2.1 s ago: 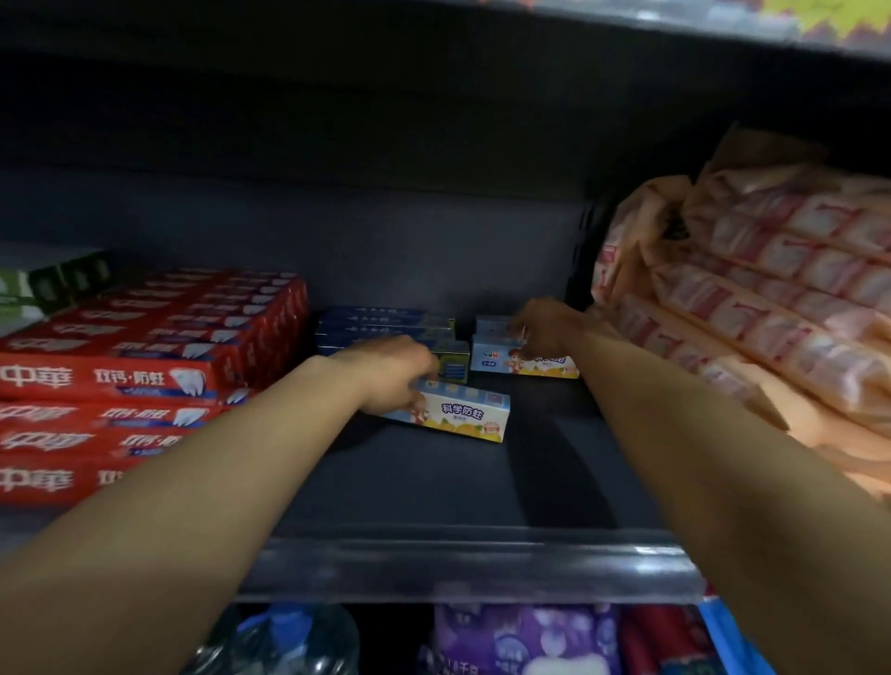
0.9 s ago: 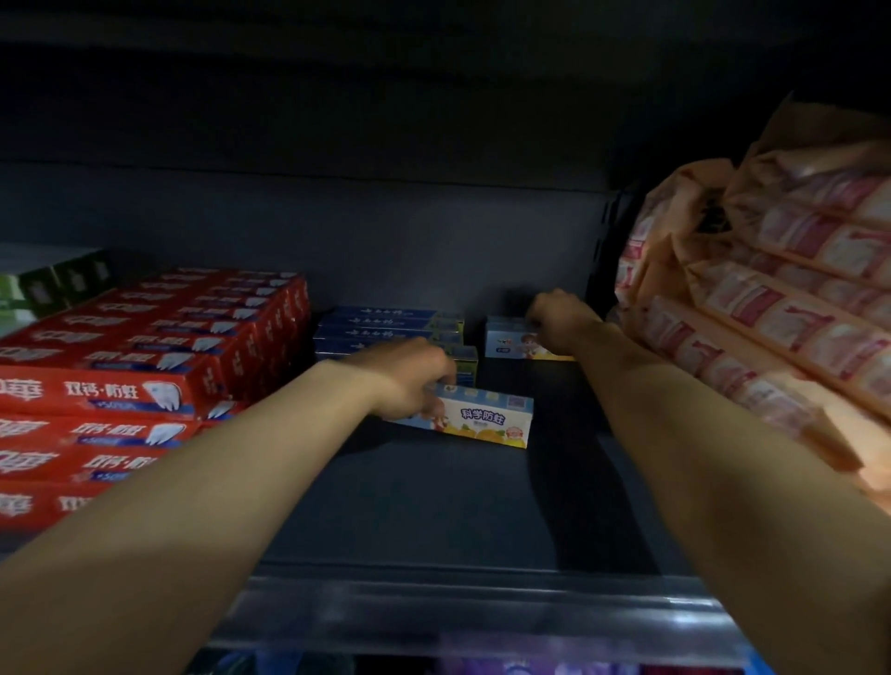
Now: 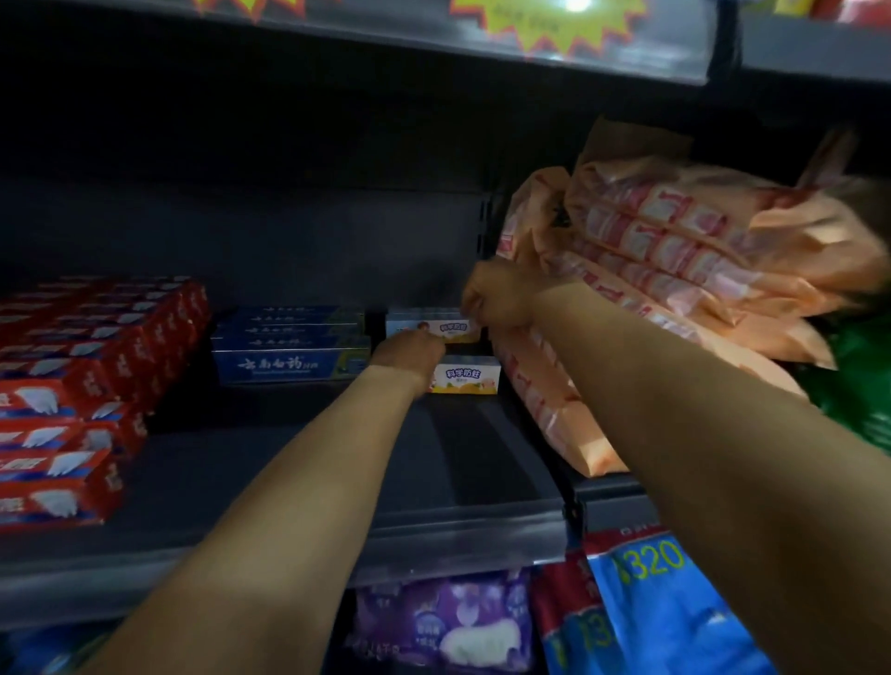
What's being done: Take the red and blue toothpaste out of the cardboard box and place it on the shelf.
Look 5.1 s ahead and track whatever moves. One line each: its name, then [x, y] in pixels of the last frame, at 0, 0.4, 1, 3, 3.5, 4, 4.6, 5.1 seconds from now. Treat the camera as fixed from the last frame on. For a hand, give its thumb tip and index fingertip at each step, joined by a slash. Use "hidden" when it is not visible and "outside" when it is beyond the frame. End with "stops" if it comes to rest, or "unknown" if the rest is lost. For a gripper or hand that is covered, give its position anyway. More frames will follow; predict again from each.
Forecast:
light blue children's toothpaste box: [445, 374] [444, 351] [441, 346] hidden hidden hidden hidden hidden
left hand: [421, 366]/[426, 351] [428, 344]/[431, 333] [407, 343]/[410, 329] outside unknown
right hand: [473, 315]/[460, 307] [465, 317]/[453, 315] [461, 314]/[449, 312] outside outside outside outside outside

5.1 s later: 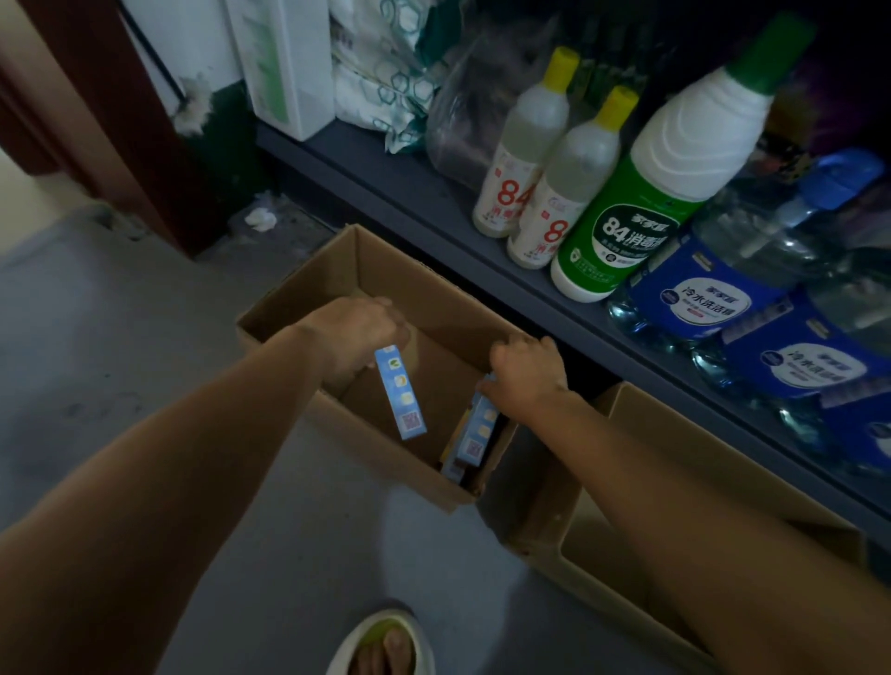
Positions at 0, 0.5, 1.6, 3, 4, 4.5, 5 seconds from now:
light blue children's toothpaste box: [397, 387] [403, 392] outside outside outside outside outside
light blue children's toothpaste box: [480, 422] [481, 408] outside outside outside outside outside
left hand: [377, 352]/[399, 343] [380, 365]/[400, 358] [876, 332]/outside outside outside outside outside
right hand: [477, 378]/[498, 355] [483, 383]/[505, 355] outside outside outside outside outside

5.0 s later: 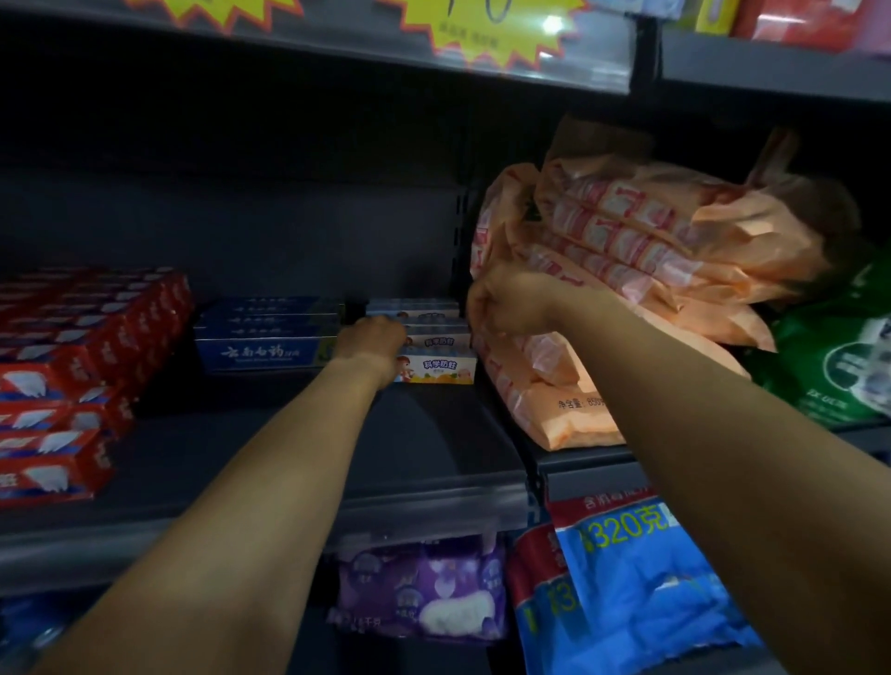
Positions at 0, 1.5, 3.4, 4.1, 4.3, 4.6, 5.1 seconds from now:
light blue children's toothpaste box: [425, 366] [392, 368] stops
left hand: [402, 358]/[393, 337] outside/[3, 607] outside outside outside outside outside
right hand: [492, 319]/[474, 326] [183, 564]/[149, 582] outside outside outside outside outside

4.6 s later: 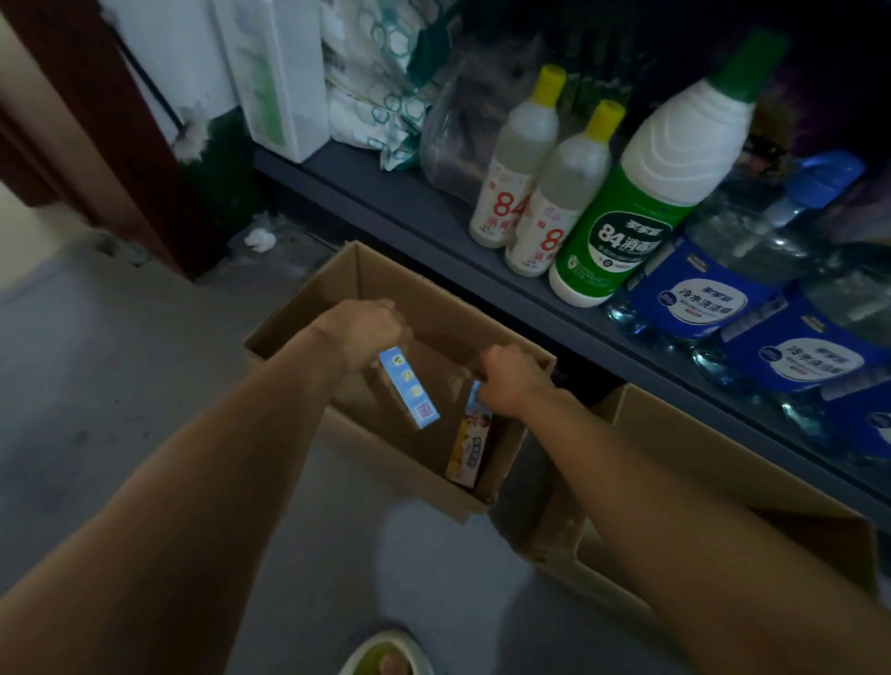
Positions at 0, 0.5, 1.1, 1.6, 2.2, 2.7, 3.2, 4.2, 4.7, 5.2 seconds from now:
light blue children's toothpaste box: [406, 385] [389, 385] [386, 390] [401, 383] [703, 381] outside outside outside outside outside
light blue children's toothpaste box: [471, 434] [466, 435] [449, 422] [463, 373] [786, 322] outside outside outside outside outside
left hand: [384, 353]/[404, 335] [353, 363]/[367, 351] [356, 376]/[373, 359] [367, 368]/[384, 343] [671, 349]/[688, 302] unknown
right hand: [481, 386]/[483, 379] [459, 397]/[469, 394] [430, 410]/[450, 388] [445, 390]/[460, 356] outside unknown

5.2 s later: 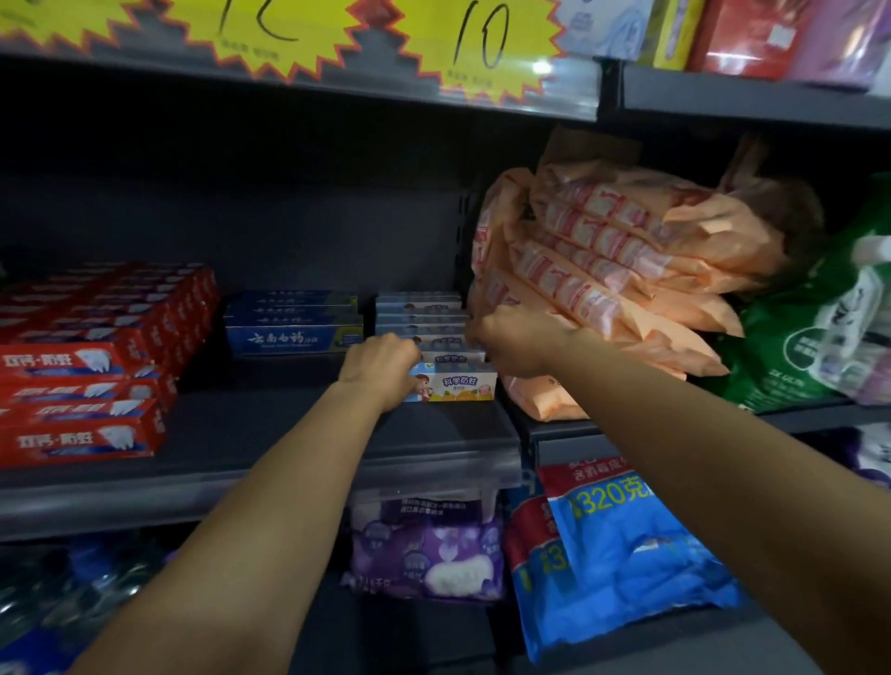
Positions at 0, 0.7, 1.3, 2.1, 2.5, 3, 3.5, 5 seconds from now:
light blue children's toothpaste box: [444, 383] [436, 381] [431, 365] [427, 349] [428, 347] [416, 349] stops
left hand: [423, 379]/[406, 371] [385, 379]/[391, 359] [383, 363]/[384, 350] [383, 344]/[384, 338] [386, 343]/[385, 338] [346, 303]/[357, 318] [364, 299]/[371, 300] [237, 315]/[254, 307]
right hand: [494, 349]/[477, 344] [489, 367]/[480, 351] [482, 350]/[471, 334] [475, 334]/[457, 312] [472, 326]/[457, 307] [452, 305]/[438, 309] [453, 300]/[437, 301] [366, 315]/[358, 308]

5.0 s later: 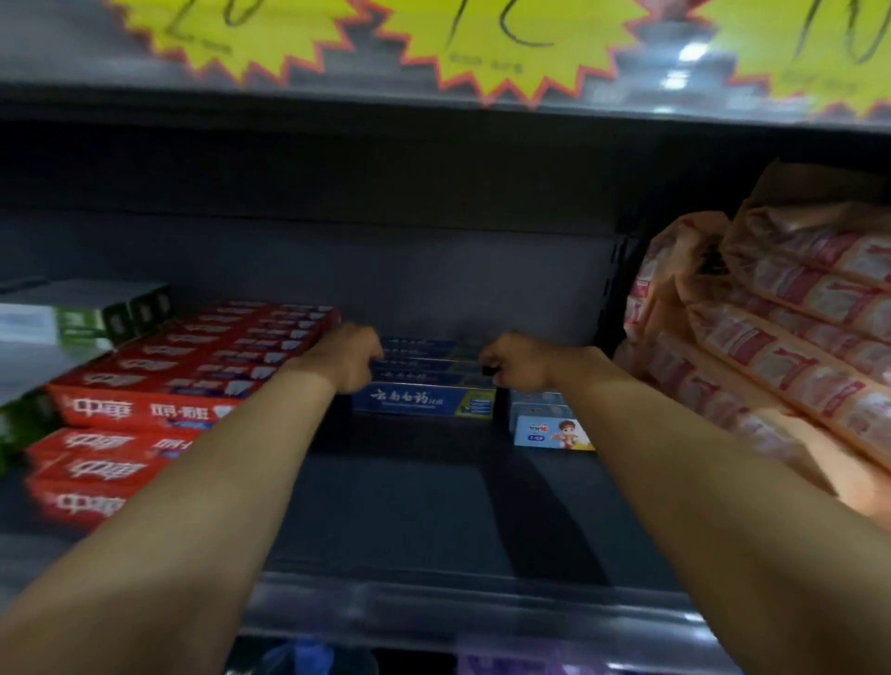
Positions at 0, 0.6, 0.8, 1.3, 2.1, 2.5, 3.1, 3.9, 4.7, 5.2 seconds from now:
red toothpaste box: [142, 408] [142, 408] [142, 408] [142, 408] [142, 408] [142, 408] [142, 408] [142, 408] [198, 402] [186, 404]
left hand: [361, 369]/[377, 360] [363, 381]/[357, 365] [364, 382]/[358, 368] [348, 369]/[356, 364] [351, 369]/[361, 361] [354, 387]/[359, 386] [337, 379]/[351, 370] [57, 468]/[101, 449] [32, 442]/[44, 428] [19, 455]/[35, 426]
right hand: [497, 378]/[485, 367] [496, 387]/[471, 367] [494, 393]/[477, 369] [497, 393]/[478, 362] [495, 399]/[478, 371] [480, 398]/[480, 388] [449, 401]/[462, 401] [264, 482]/[281, 444] [237, 449]/[263, 420] [209, 444]/[228, 415]

